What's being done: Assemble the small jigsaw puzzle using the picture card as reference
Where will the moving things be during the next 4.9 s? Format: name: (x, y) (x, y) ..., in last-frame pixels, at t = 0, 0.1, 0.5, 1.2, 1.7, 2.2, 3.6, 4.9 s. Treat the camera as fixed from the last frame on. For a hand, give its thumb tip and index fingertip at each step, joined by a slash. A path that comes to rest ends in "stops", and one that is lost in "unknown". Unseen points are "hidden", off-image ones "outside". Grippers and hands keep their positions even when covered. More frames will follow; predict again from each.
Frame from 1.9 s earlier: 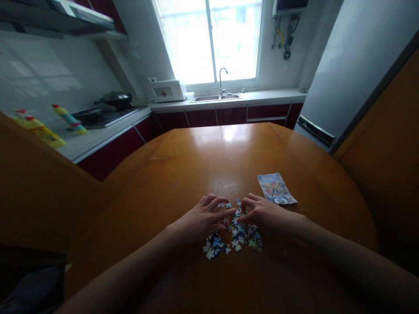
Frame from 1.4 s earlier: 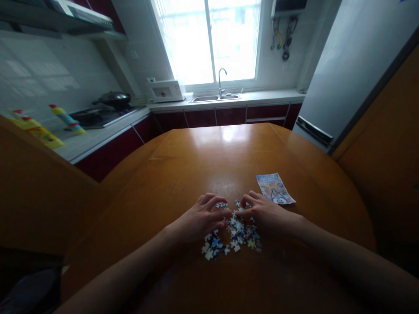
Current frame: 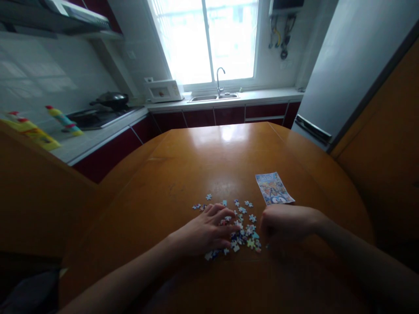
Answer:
pile of jigsaw pieces: (232, 230) (234, 230) (234, 230) (234, 232) (235, 234) (236, 233) (236, 238) (232, 239)
left hand: (231, 248)/(242, 230) (232, 253)/(244, 236) (234, 254)/(242, 246) (237, 258)/(236, 251) (237, 265)/(243, 253) (229, 280)/(236, 274) (233, 240)/(235, 234) (212, 224)/(215, 223)
right hand: (275, 245)/(271, 247) (274, 248)/(272, 248) (246, 241)/(239, 239) (241, 241)/(244, 244) (240, 246)/(242, 248) (261, 256)/(262, 259) (240, 226)/(240, 228) (240, 221)/(241, 225)

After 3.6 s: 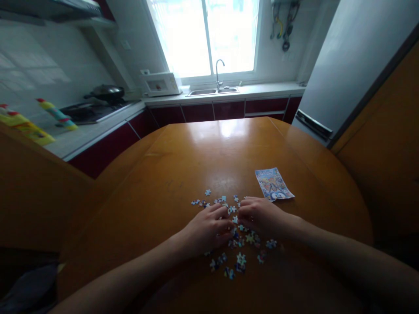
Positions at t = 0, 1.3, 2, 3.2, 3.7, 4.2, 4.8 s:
pile of jigsaw pieces: (234, 234) (231, 235) (229, 235) (229, 236) (229, 236) (228, 236) (225, 234)
left hand: (232, 236)/(233, 230) (211, 220)/(214, 219) (206, 231)/(212, 235) (201, 222)/(199, 230) (188, 237)/(189, 239) (201, 243)/(203, 244) (206, 259)/(204, 251)
right hand: (239, 222)/(239, 224) (239, 217)/(240, 221) (239, 218)/(241, 223) (239, 219)/(242, 224) (239, 220)/(242, 225) (235, 229)/(232, 230) (226, 273)/(209, 246)

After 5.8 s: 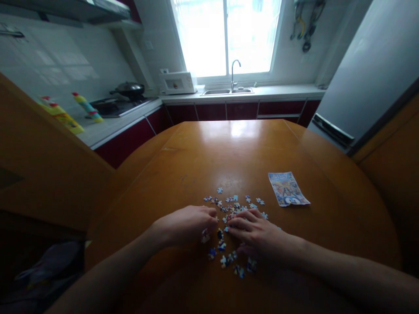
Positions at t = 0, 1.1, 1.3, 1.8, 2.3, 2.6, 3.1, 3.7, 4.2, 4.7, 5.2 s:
left hand: (205, 232)/(208, 236) (202, 239)/(204, 247) (208, 243)/(209, 244) (225, 231)/(229, 229) (205, 187)/(202, 185) (209, 189)/(204, 189) (216, 184)/(214, 188) (217, 185)/(216, 189) (218, 186)/(216, 189) (215, 182)/(215, 184) (214, 179)/(215, 181)
right hand: (239, 251)/(226, 233) (238, 231)/(234, 231) (238, 232)/(234, 232) (235, 235)/(235, 230) (267, 200)/(269, 199) (275, 212)/(274, 213) (260, 230)/(260, 228) (282, 233)/(280, 234) (287, 221)/(288, 225) (280, 211)/(283, 214) (257, 259)/(250, 256)

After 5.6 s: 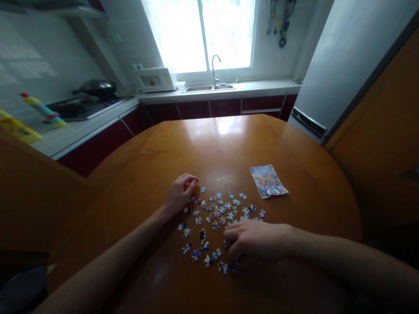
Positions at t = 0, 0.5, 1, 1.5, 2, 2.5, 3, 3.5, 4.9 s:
left hand: (196, 181)/(198, 183) (197, 180)/(202, 177) (216, 199)/(225, 193) (212, 194)/(221, 190) (201, 203)/(210, 194) (216, 219)/(219, 198) (225, 208)/(236, 196) (225, 226)/(228, 221) (213, 198)/(216, 196)
right hand: (238, 272)/(233, 268) (247, 178)/(244, 181) (244, 183)/(240, 185) (229, 209)/(216, 199) (235, 193)/(227, 192) (239, 204)/(231, 196) (240, 174)/(233, 181) (244, 177)/(238, 185) (238, 185)/(236, 191)

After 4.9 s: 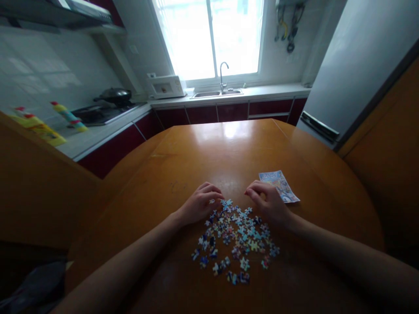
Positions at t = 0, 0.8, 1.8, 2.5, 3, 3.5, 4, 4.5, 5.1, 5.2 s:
puzzle picture card: (279, 187) (279, 187) (279, 187) (279, 187) (279, 187) (279, 187) (277, 187) (280, 186) (286, 181) (286, 181)
left hand: (222, 203)/(225, 202) (220, 195)/(222, 198) (214, 186)/(215, 192) (214, 187)/(215, 193) stops
right hand: (247, 191)/(245, 197) (246, 266)/(245, 268) (254, 187)/(253, 187) (255, 186)/(253, 187) (253, 189)/(254, 188) (255, 190)/(256, 190) (262, 185)/(260, 183) (266, 189)/(266, 178) (261, 182)/(258, 178) (258, 186)/(256, 182)

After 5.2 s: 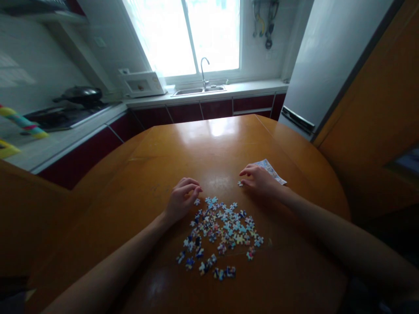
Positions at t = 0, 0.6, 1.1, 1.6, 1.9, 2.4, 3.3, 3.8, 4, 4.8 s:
right hand: (242, 181)/(240, 178) (242, 190)/(241, 190) (242, 187)/(240, 184) (236, 191)/(234, 192) (231, 230)/(229, 231) (232, 235)/(229, 236) (240, 180)/(238, 179) (241, 182)/(239, 181) (240, 182)/(238, 181) (245, 172)/(242, 174)

